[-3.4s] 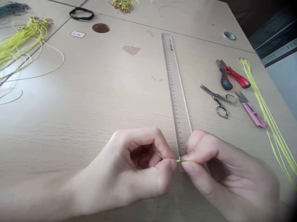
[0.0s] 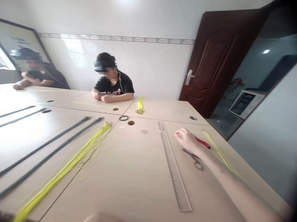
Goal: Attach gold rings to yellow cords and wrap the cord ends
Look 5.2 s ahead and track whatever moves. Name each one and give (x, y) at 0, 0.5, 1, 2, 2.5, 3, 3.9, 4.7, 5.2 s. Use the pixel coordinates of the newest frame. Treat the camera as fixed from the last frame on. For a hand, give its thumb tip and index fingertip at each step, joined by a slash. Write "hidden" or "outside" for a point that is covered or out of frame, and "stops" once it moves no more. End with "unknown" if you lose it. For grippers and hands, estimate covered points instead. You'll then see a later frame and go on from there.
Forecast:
yellow cord with gold ring: hidden hidden hidden hidden hidden (109, 120) (85, 51) (136, 115) (167, 155)
right hand: (175, 135)/(175, 134) (163, 148)/(161, 146) (163, 148)/(161, 146) (164, 148)/(161, 146) (164, 148)/(161, 146) (164, 148)/(161, 145) (163, 148)/(161, 145) (162, 149)/(161, 145) (173, 154)/(169, 152)

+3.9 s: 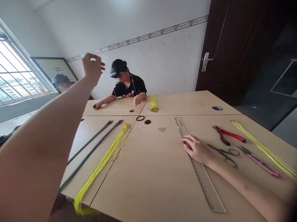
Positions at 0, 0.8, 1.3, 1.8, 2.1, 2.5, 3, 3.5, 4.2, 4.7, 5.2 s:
red and black pliers: (226, 134) (226, 134) (226, 134) (226, 134) (226, 134) (226, 134) (226, 134) (226, 134) (224, 133) (199, 134) (187, 148)
yellow cord with gold ring: (100, 64) (151, 114) (189, 151) (196, 160) (198, 165) (196, 162) (196, 162) (197, 166) (193, 163) (189, 155) (187, 153)
right hand: (184, 144)/(181, 141) (182, 145)/(181, 141) (196, 151)/(191, 149) (201, 161)/(199, 163) (201, 161)/(200, 164) (203, 161)/(199, 159) (199, 165)/(197, 168) (202, 167)/(202, 173) (226, 138)/(230, 140) (205, 147)/(209, 148) (191, 165)/(193, 146)

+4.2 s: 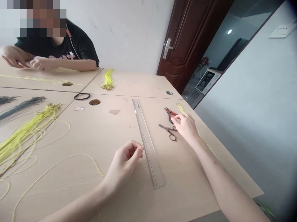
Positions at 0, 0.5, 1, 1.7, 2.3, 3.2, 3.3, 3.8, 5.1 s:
red and black pliers: (171, 114) (152, 116) (138, 132) (163, 133) (154, 144) (153, 144) (153, 145) (151, 145) (152, 142)
yellow cord with gold ring: (142, 147) (139, 141) (136, 139) (139, 146) (136, 144) (136, 143) (136, 143) (136, 137) (137, 139)
left hand: (143, 146)/(141, 156) (139, 140)/(140, 148) (136, 140)/(137, 148) (141, 146)/(141, 153) (138, 144)/(138, 149) (139, 144)/(137, 149) (138, 144)/(138, 148) (140, 169)/(136, 179) (138, 138)/(139, 144)
right hand: (172, 118)/(174, 120) (156, 128)/(159, 129) (140, 150)/(143, 130) (161, 140)/(159, 133) (156, 146)/(154, 140) (157, 146)/(153, 143) (157, 147)/(153, 144) (156, 159)/(155, 155) (156, 153)/(154, 149)

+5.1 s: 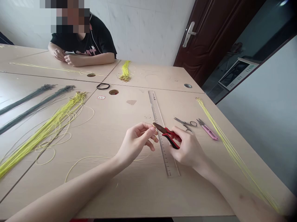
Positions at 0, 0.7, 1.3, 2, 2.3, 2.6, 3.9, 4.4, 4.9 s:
red and black pliers: (168, 134) (193, 108) (188, 101) (186, 104) stops
yellow cord with gold ring: (155, 128) (151, 125) (154, 127) (155, 129) (157, 133) (165, 143) (140, 182) (157, 183) (158, 177)
left hand: (156, 127)/(157, 133) (154, 126)/(152, 134) (155, 129)/(153, 133) (155, 132)/(154, 136) (157, 134)/(156, 139) (163, 148)/(165, 153) outside unknown
right hand: (171, 145)/(170, 141) (190, 116)/(193, 109) (186, 106)/(192, 107) (182, 104)/(190, 105) (173, 114)/(169, 110) (169, 139)/(162, 137) (175, 126)/(175, 128) (184, 121)/(183, 124) (177, 124)/(178, 126)

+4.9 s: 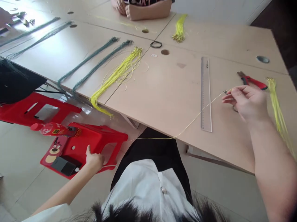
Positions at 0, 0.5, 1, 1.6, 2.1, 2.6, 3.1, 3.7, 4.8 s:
clear plastic ruler: (206, 93) (206, 93) (206, 93) (206, 93) (206, 93) (206, 93) (206, 93) (199, 113) hidden
yellow cord with gold ring: (185, 129) (200, 113) (208, 99) (206, 94) (208, 97) (208, 100) (207, 103) (194, 95) (189, 94)
left hand: (126, 153)/(126, 147) (214, 101)/(216, 94) (212, 96)/(209, 100) (208, 93)/(206, 98) (207, 98)/(206, 103) (207, 101)/(207, 105) (207, 102)/(203, 108) (200, 83)/(197, 89) (195, 79)/(193, 85)
right hand: (228, 90)/(229, 93) (209, 103)/(207, 105) (215, 97)/(209, 100) (222, 94)/(219, 93) (211, 98)/(208, 100) (212, 101)/(212, 103) (212, 101)/(210, 105) (212, 108)/(209, 115) unknown

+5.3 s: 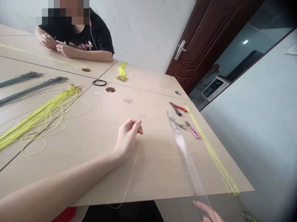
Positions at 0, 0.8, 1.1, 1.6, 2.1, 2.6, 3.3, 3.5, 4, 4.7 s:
clear plastic ruler: hidden (269, 179) (222, 126) (185, 127) (175, 131) (173, 133) stops
yellow cord with gold ring: (140, 139) (143, 136) (146, 139) (152, 135) (155, 137) stops
left hand: (141, 122)/(140, 128) (144, 123)/(143, 130) (148, 129)/(147, 137) (153, 134)/(152, 140) (156, 138)/(157, 142) stops

